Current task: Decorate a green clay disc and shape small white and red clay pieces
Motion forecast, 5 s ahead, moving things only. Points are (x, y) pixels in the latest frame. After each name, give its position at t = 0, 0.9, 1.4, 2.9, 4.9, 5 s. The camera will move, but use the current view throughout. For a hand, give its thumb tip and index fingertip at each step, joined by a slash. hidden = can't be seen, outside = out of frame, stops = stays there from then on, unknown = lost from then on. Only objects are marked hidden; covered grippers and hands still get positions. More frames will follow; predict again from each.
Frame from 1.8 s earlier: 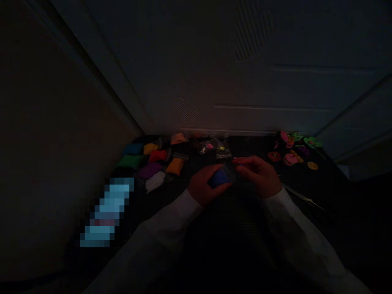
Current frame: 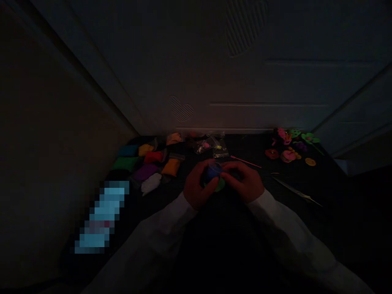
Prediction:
bag of blue clay: (213, 171) (217, 171) (213, 171) (210, 174) (205, 125) (202, 121)
left hand: (217, 176)/(216, 161) (211, 168)/(215, 167) (219, 178)/(215, 163) (218, 178)/(218, 172) (214, 121)/(225, 131) (210, 121)/(222, 125)
right hand: (221, 174)/(221, 170) (227, 170)/(226, 168) (226, 173)/(223, 165) (227, 175)/(223, 175) (219, 133)/(207, 119) (218, 134)/(205, 119)

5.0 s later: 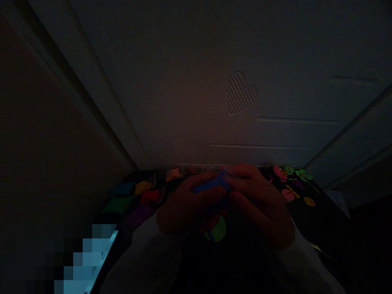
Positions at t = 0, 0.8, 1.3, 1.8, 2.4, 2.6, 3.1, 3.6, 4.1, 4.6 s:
bag of blue clay: (214, 185) (221, 195) (222, 196) (219, 194) (215, 177) (217, 180) (230, 184) (227, 192) (226, 193) hidden
left hand: (225, 191)/(231, 184) (243, 209)/(241, 186) (239, 205)/(237, 188) (237, 202)/(236, 184) (224, 184)/(218, 169) (224, 188)/(222, 169) (223, 195)/(228, 186) (222, 192)/(225, 192) (222, 187)/(224, 191) (226, 186)/(227, 189)
right hand: (230, 199)/(219, 187) (240, 190)/(246, 186) (243, 189)/(240, 188) (239, 187)/(237, 187) (240, 186)/(239, 175) (240, 185)/(238, 177) (244, 189)/(236, 184) (235, 189)/(229, 190) (232, 189)/(228, 191) (228, 187)/(227, 189)

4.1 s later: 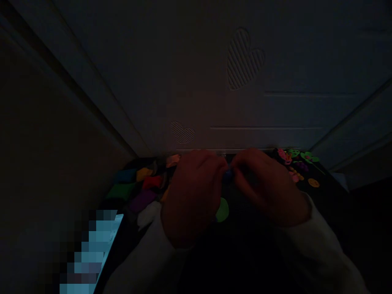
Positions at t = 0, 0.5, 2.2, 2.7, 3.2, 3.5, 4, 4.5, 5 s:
bag of blue clay: (228, 174) hidden (179, 170) stops
bag of white clay: (149, 213) (149, 213) (152, 215) (181, 217) (234, 150) (253, 148) (227, 160) (226, 153) (216, 154)
left hand: (223, 167)/(225, 171) (228, 166)/(229, 169) (160, 215)/(157, 207) (175, 198)/(181, 187) (215, 160)/(209, 150) (248, 180)/(248, 174) (235, 177)/(233, 197) (236, 176)/(234, 190) (233, 171)/(229, 188)

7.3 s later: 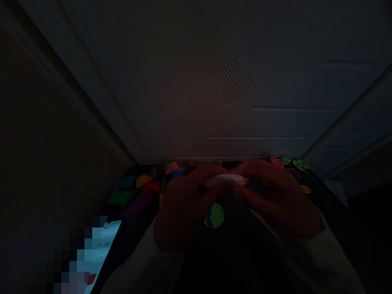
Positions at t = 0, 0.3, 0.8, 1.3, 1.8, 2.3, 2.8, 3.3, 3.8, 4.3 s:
bag of white clay: (225, 180) (226, 183) (223, 185) (220, 181) (217, 178) (216, 176) (216, 180) (215, 189) (207, 176) (211, 177)
small white clay piece: hidden hidden hidden hidden hidden hidden hidden (235, 196) (276, 173) (243, 183)
left hand: (230, 184)/(230, 178) (230, 185)/(228, 182) (226, 179)/(225, 180) (222, 174)/(222, 176) (220, 168)/(212, 169) (223, 179)/(213, 167) (224, 180)/(216, 181) (226, 191)/(219, 188) (210, 175)/(206, 173) (217, 178)/(213, 175)
right hand: (233, 191)/(231, 181) (233, 190)/(231, 187) (237, 187)/(234, 175) (235, 184)/(225, 173) (227, 195)/(219, 170) (230, 188)/(223, 170) (226, 193)/(219, 177) (226, 207)/(226, 207) (267, 174)/(268, 174) (228, 190)/(220, 172)

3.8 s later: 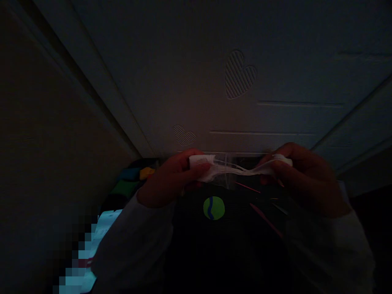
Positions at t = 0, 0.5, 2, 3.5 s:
bag of white clay: (208, 167) (212, 168) (196, 158) (172, 215)
small white clay piece: (277, 164) (243, 175) (267, 161) (277, 146)
left hand: (211, 166)/(208, 165) (218, 169)/(215, 166) (198, 154)/(195, 155) (171, 208)/(169, 206)
right hand: (268, 165)/(269, 165) (229, 181)/(221, 164) (262, 138)/(259, 143) (286, 135)/(281, 138)

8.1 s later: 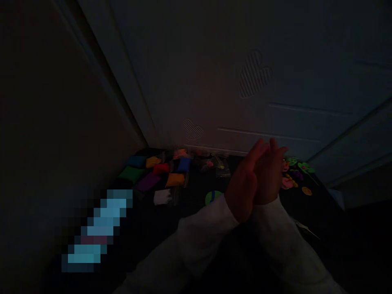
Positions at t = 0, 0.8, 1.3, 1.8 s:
small white clay piece: hidden (228, 173) (244, 160) (245, 161)
right hand: (269, 161)/(272, 136) (227, 189)/(224, 160) (237, 176)/(243, 144) (236, 177)/(243, 148)

